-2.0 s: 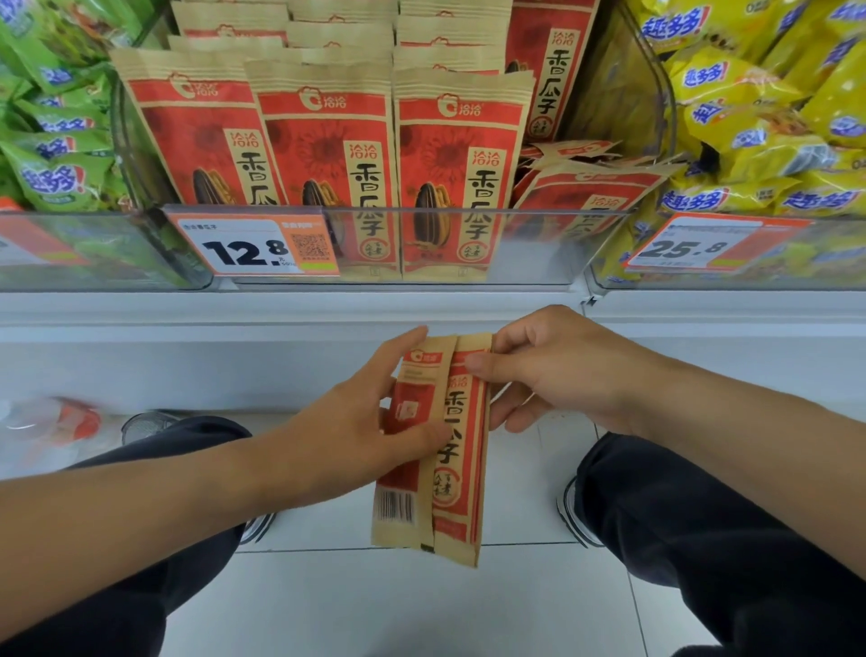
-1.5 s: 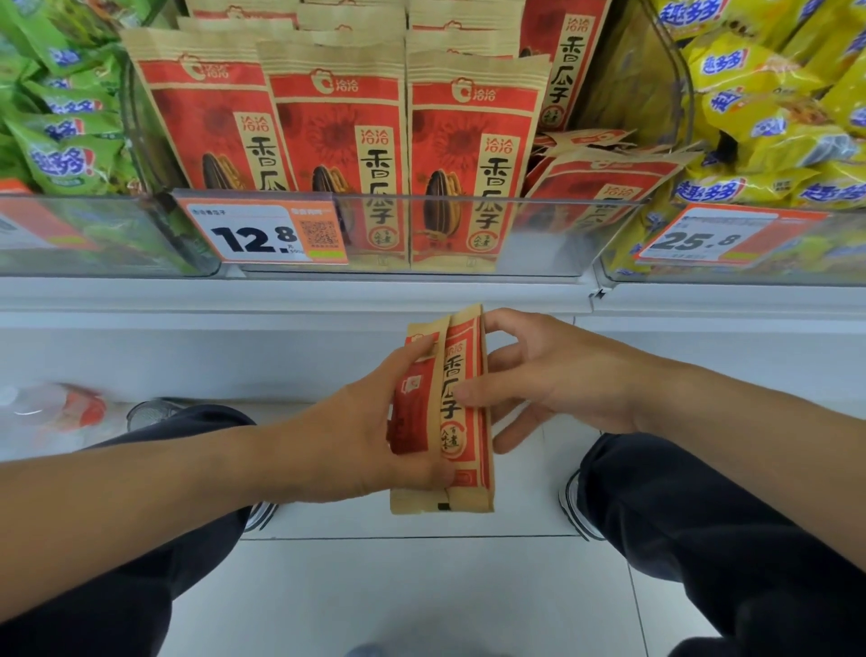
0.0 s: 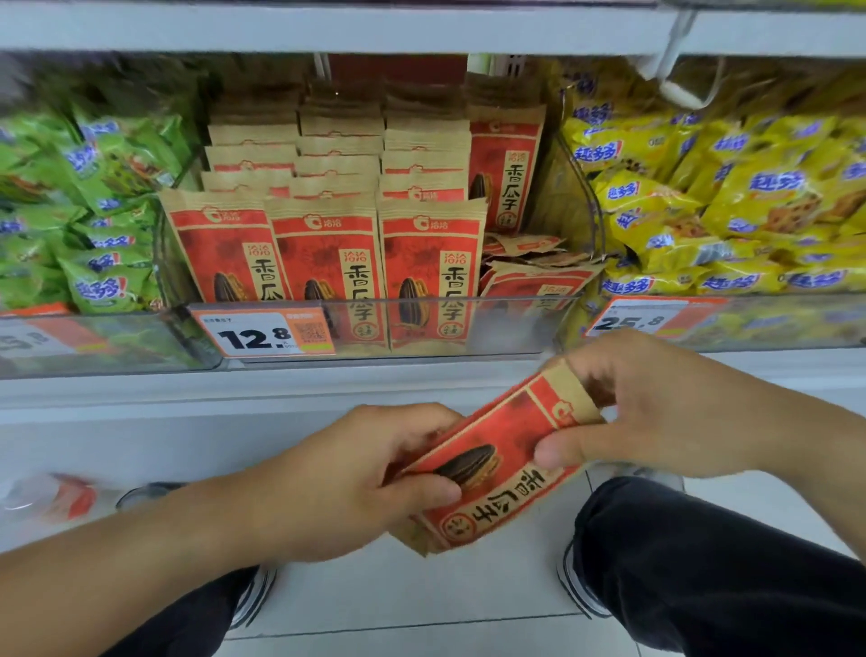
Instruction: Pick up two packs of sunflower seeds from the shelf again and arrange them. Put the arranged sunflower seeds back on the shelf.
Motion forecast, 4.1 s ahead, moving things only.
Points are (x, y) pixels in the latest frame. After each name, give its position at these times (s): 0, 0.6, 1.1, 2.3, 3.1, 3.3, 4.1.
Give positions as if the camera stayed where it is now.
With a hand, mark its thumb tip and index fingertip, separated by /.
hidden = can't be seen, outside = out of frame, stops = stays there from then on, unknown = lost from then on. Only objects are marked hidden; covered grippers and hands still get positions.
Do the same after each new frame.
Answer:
red and tan sunflower seed pack: (494, 461) (571, 139) (550, 162) (504, 177) hidden hidden (519, 217)
red and tan sunflower seed pack: (503, 169) (503, 169) (503, 169) hidden (651, 84) (496, 324) (455, 473)
left hand: (456, 484)/(478, 452) (526, 253)/(488, 251) (538, 274)/(488, 265) (529, 286)/(478, 235) (439, 254)/(425, 183) (417, 287)/(417, 228) (422, 452)/(421, 442)
right hand: (516, 449)/(529, 419) (652, 138)/(649, 105) (569, 165)/(555, 137) (526, 145)/(522, 137) outside (551, 166)/(557, 164) (462, 393)/(464, 412)

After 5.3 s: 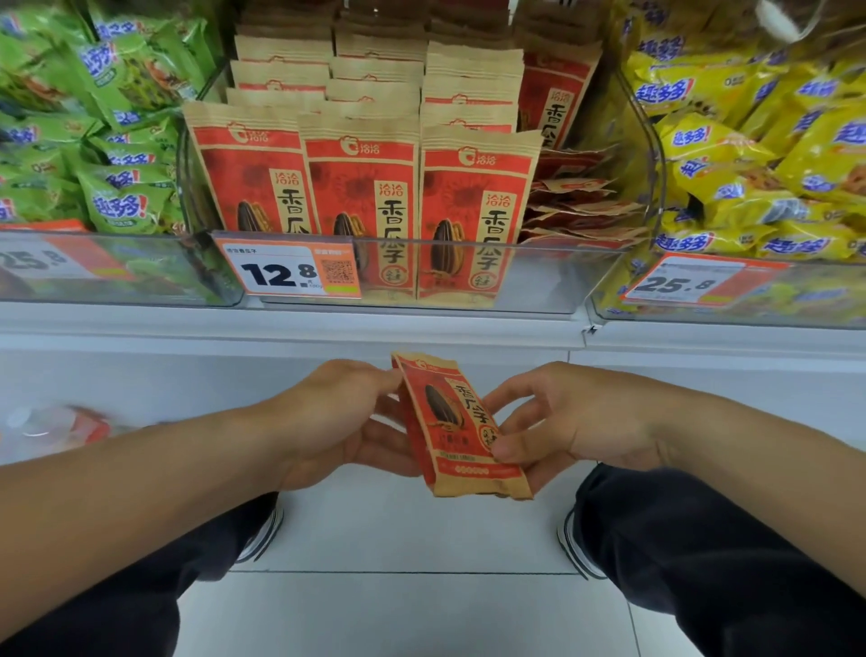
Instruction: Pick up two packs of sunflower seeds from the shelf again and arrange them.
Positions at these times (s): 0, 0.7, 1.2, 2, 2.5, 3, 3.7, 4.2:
red and tan sunflower seed pack: (457, 427) (458, 458) (457, 452) (442, 422) (444, 423) (439, 452) (409, 423) (441, 421)
left hand: (404, 378)/(431, 407) (434, 387)/(431, 408) (452, 389)/(432, 415) (438, 444)/(424, 487) (457, 424)/(433, 463) (421, 415)/(433, 408) (440, 353)/(440, 336) (447, 373)/(437, 382)
right hand: (494, 459)/(472, 427) (440, 376)/(465, 411) (464, 377)/(477, 410) (442, 493)/(455, 515) (459, 478)/(462, 497) (475, 443)/(492, 470) (463, 376)/(461, 385) (457, 379)/(463, 391)

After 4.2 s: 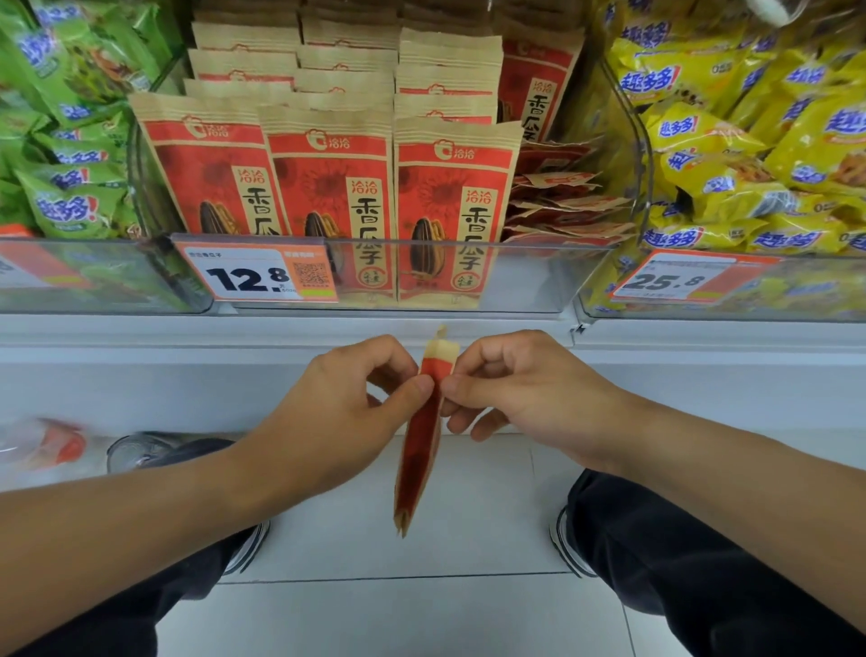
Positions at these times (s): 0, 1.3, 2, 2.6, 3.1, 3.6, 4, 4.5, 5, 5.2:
red and tan sunflower seed pack: (424, 431) (439, 429) (445, 440) (435, 456) (431, 450) (433, 465) (437, 451) (450, 407) (457, 407) (450, 414)
left hand: (429, 379)/(419, 389) (447, 478)/(427, 503) (441, 462)/(428, 490) (423, 411)/(442, 404) (428, 354)/(407, 333) (415, 360)/(411, 327) (458, 405)/(414, 312) (476, 474)/(451, 346) (451, 472)/(455, 363) (477, 463)/(458, 366)
right hand: (440, 386)/(446, 398) (451, 436)/(460, 468) (445, 479)/(454, 498) (445, 459)/(485, 479) (452, 403)/(467, 407) (441, 409)/(464, 406) (462, 390)/(467, 401) (459, 375)/(460, 364) (467, 386)/(465, 363) (451, 388)/(464, 365)

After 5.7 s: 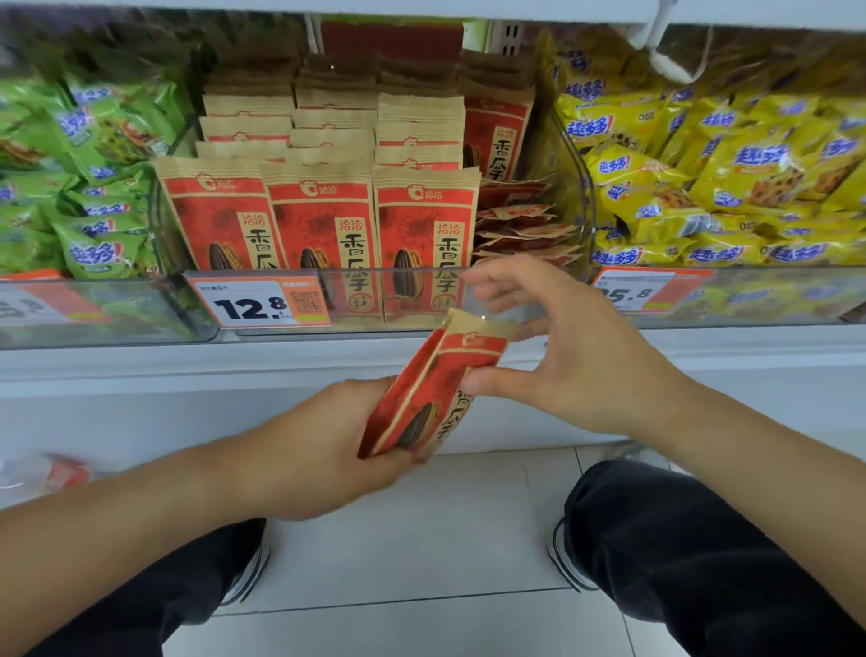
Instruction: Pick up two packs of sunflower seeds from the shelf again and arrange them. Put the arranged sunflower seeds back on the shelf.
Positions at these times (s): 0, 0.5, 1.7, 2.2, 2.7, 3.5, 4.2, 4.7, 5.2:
red and tan sunflower seed pack: (433, 390) (650, 86) (503, 158) stops
red and tan sunflower seed pack: (497, 135) (497, 135) (497, 135) (497, 135) (497, 104) (625, 125) (439, 466) (449, 447) (440, 440)
left hand: (416, 458)/(421, 443) (473, 253)/(444, 165) (506, 224)/(466, 161) (507, 223)/(468, 163) (498, 235)/(465, 165) (424, 207)/(436, 206) (398, 381)/(417, 397) (432, 420)/(437, 435) (431, 454)/(434, 441)
right hand: (459, 388)/(460, 300) (731, 85)/(738, 32) (510, 137)/(500, 145) (488, 144)/(487, 150) (530, 128)/(517, 136) outside (454, 369)/(453, 389) (458, 405)/(455, 417) (471, 479)/(445, 431)

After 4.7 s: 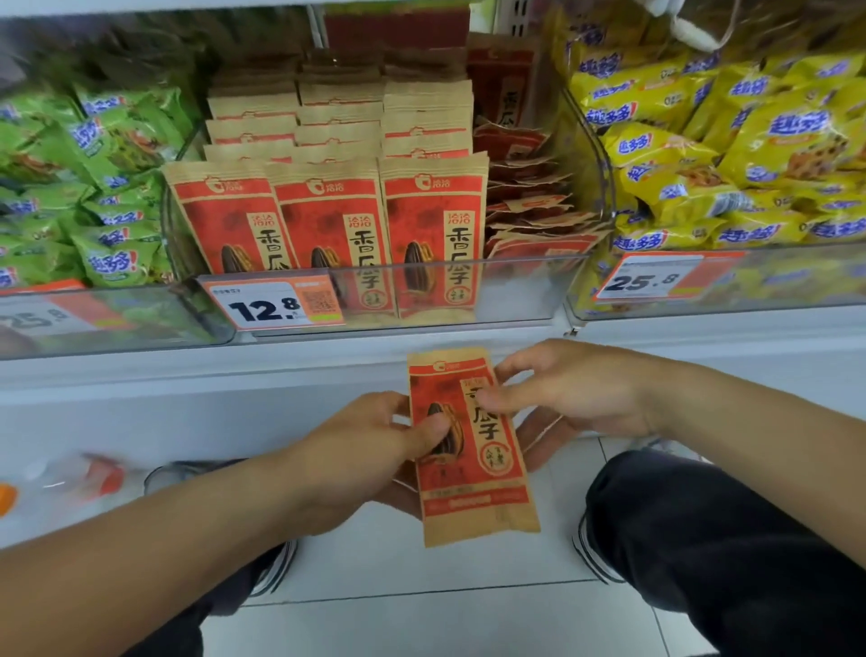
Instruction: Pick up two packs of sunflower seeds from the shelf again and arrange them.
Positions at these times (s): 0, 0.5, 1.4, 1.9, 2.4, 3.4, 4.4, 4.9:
red and tan sunflower seed pack: (468, 444) (458, 438) (465, 455) (457, 458) (457, 455) (467, 424) (428, 427) (449, 453)
left hand: (449, 418)/(455, 433) (449, 452)/(452, 439) (429, 403)/(434, 419) (438, 405)/(443, 420) (444, 410)/(443, 414) (479, 435)/(454, 454) (408, 373)/(415, 382) (447, 381)/(434, 401)
right hand: (475, 402)/(473, 413) (492, 477)/(463, 428) (465, 350)/(482, 372) (452, 372)/(467, 401) (464, 434)/(483, 458) (475, 477)/(493, 497) (475, 360)/(470, 378) (451, 385)/(455, 406)

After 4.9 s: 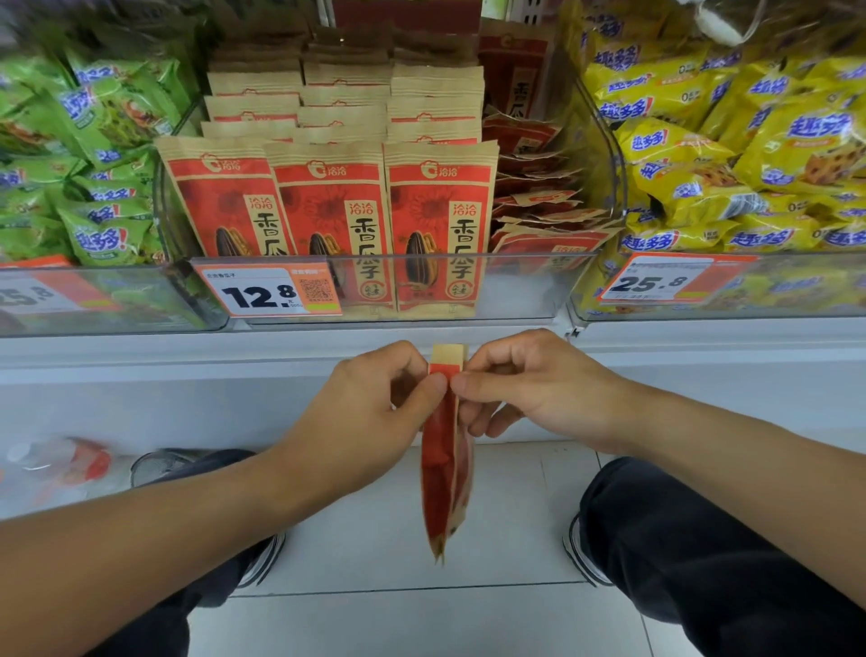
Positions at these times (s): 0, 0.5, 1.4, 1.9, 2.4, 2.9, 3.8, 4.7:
red and tan sunflower seed pack: (445, 451) (439, 431) (445, 451) (439, 449) (420, 441) (426, 455) (445, 413) (458, 379)
left hand: (446, 377)/(431, 398) (407, 367)/(417, 406) (456, 419)/(443, 464) (430, 422)/(446, 405) (446, 382)/(435, 355) (433, 369)/(431, 344) (440, 471)/(434, 323) (443, 435)/(482, 395)
right hand: (449, 382)/(453, 403) (461, 481)/(496, 503) (460, 479)/(481, 507) (474, 412)/(501, 437) (449, 409)/(458, 404) (450, 397)/(464, 405) (448, 405)/(448, 353) (477, 378)/(512, 286)

